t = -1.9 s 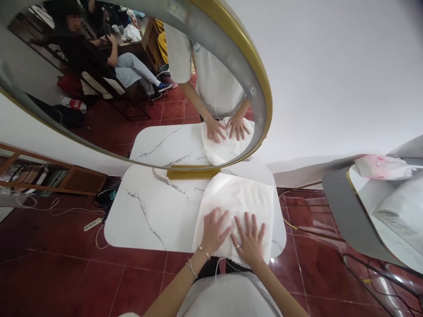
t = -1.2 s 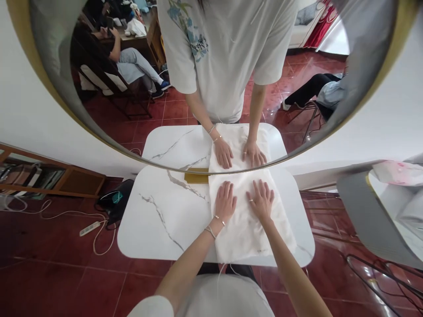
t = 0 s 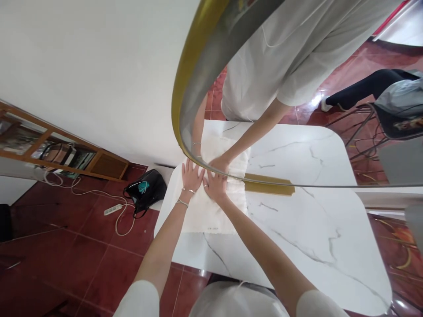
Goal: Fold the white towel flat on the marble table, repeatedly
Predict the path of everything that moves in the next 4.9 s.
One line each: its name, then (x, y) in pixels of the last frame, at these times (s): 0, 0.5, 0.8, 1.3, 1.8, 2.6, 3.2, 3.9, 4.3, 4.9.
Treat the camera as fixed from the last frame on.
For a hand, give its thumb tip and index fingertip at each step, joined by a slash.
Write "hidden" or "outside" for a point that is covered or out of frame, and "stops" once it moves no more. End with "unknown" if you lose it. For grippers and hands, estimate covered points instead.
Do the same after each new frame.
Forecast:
white towel: (213, 204) (197, 247) (215, 246) (236, 235) (254, 251) (293, 266) (343, 264) (356, 265) (368, 273) outside
left hand: (203, 169)/(199, 163) (176, 231)/(167, 218) (195, 233)/(189, 219) (219, 204)/(215, 192) (233, 244)/(228, 228) (265, 238)/(258, 222) (325, 227)/(320, 208) (307, 217)/(308, 213) (320, 223)/(320, 227) outside
right hand: (203, 178)/(207, 166) (181, 248)/(174, 224) (202, 256)/(197, 230) (228, 213)/(221, 203) (244, 281)/(238, 248) (280, 278)/(276, 244) (327, 251)/(335, 231) (342, 222)/(340, 210) (334, 226)/(328, 220) outside

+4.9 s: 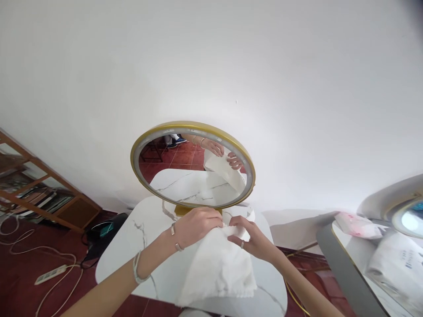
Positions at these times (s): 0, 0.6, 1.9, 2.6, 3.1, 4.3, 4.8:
white towel: (218, 262) (204, 242) (221, 163) (198, 148) (229, 180) (221, 162) (208, 211)
left hand: (218, 222)/(221, 229) (198, 209)/(204, 216) (232, 153)/(240, 138) (177, 129)/(178, 119) (212, 176)/(222, 174) (201, 159)/(208, 157) (190, 214)/(194, 216)
right hand: (230, 239)/(229, 230) (214, 239)/(220, 244) (240, 174)/(258, 163) (220, 142)/(215, 125) (239, 185)/(237, 185) (231, 174)/(226, 170) (221, 213)/(212, 217)

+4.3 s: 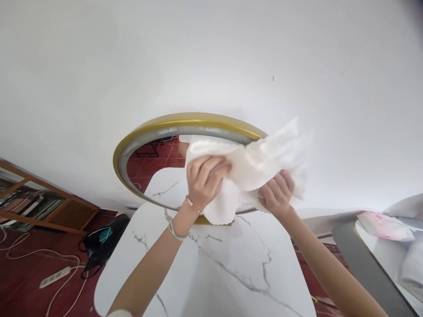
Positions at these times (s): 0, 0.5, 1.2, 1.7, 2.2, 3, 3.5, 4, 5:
white towel: (246, 172) (219, 218) (220, 136) (205, 195) (204, 206) (179, 191) (190, 216) (158, 159) (202, 219)
left hand: (219, 170)/(230, 167) (199, 223)/(203, 224) (178, 136)/(186, 114) (183, 205)/(181, 198) (180, 209)/(180, 204) (153, 202)/(147, 200) (171, 220)/(166, 218) (120, 159)/(120, 153) (189, 224)/(191, 220)
right hand: (258, 186)/(251, 180) (234, 219)/(222, 222) (230, 163)/(229, 137) (216, 202)/(197, 210) (227, 208)/(212, 212) (187, 198)/(179, 194) unknown

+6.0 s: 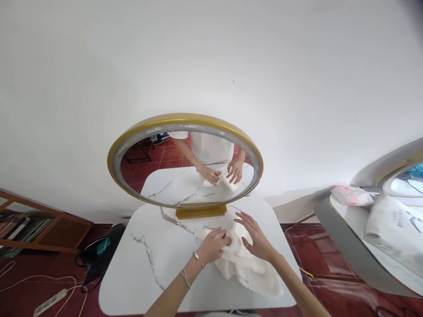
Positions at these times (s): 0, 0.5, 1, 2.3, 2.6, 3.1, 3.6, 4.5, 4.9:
white towel: (245, 262) (247, 264) (251, 266) (278, 284) (259, 262) (247, 250) (246, 233) (258, 276) (251, 232)
left hand: (221, 246)/(227, 247) (230, 267)/(228, 243) (231, 252)/(229, 251) (203, 262)/(201, 265) (219, 221)/(215, 210) (233, 220)/(227, 206) (235, 204)/(230, 199) (256, 263)/(257, 243) (246, 213)/(249, 205)
right hand: (243, 238)/(233, 223) (264, 238)/(253, 238) (280, 244)/(276, 247) unknown

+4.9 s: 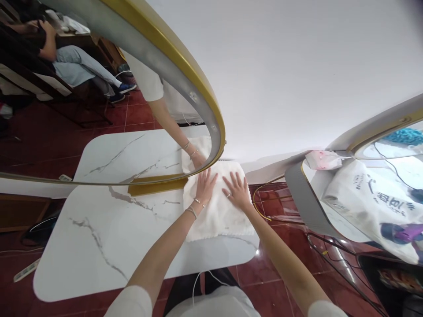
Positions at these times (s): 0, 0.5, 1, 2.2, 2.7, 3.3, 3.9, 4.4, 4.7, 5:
white towel: (218, 203) (224, 229) (223, 229) (165, 228) (133, 230) (112, 222) (109, 260) (129, 252) (147, 260) (163, 238)
left hand: (215, 184)/(219, 176) (229, 262)/(230, 240) (196, 191)/(193, 189) (153, 201)/(145, 188) (122, 202)/(116, 191) (93, 197)/(85, 190) (88, 260)/(74, 249) (118, 224)/(116, 211) (130, 247)/(128, 231) (151, 215)/(144, 201)
right hand: (224, 190)/(224, 179) (236, 239)/(237, 223) (227, 245)/(232, 228) (173, 212)/(175, 196) (139, 212)/(141, 195) (100, 202)/(111, 187) (99, 281)/(89, 260) (129, 237)/(120, 227) (139, 291)/(128, 263) (160, 238)/(154, 218)

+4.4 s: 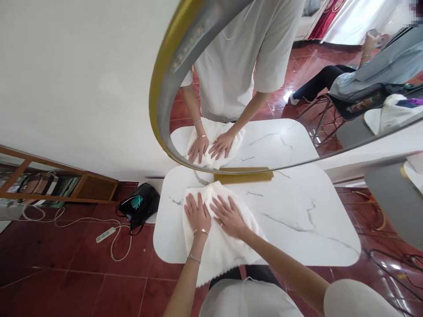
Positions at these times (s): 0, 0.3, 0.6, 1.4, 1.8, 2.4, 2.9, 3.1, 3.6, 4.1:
white towel: (219, 231) (236, 241) (248, 224) (304, 238) (324, 230) (349, 254) (397, 268) outside (396, 246) outside
left hand: (204, 205)/(199, 194) (216, 227)/(213, 212) (231, 201)/(224, 187) (287, 215)/(289, 199) (296, 193)/(292, 186) (313, 216)/(314, 220) (404, 229)/(391, 234) (364, 221)/(357, 227) (313, 209)/(298, 216) unknown
right hand: (217, 218)/(208, 208) (233, 268)/(223, 241) (244, 223)/(236, 204) (295, 241)/(296, 218) (317, 224)/(316, 208) (341, 223)/(337, 217) (408, 239)/(405, 239) outside outside outside

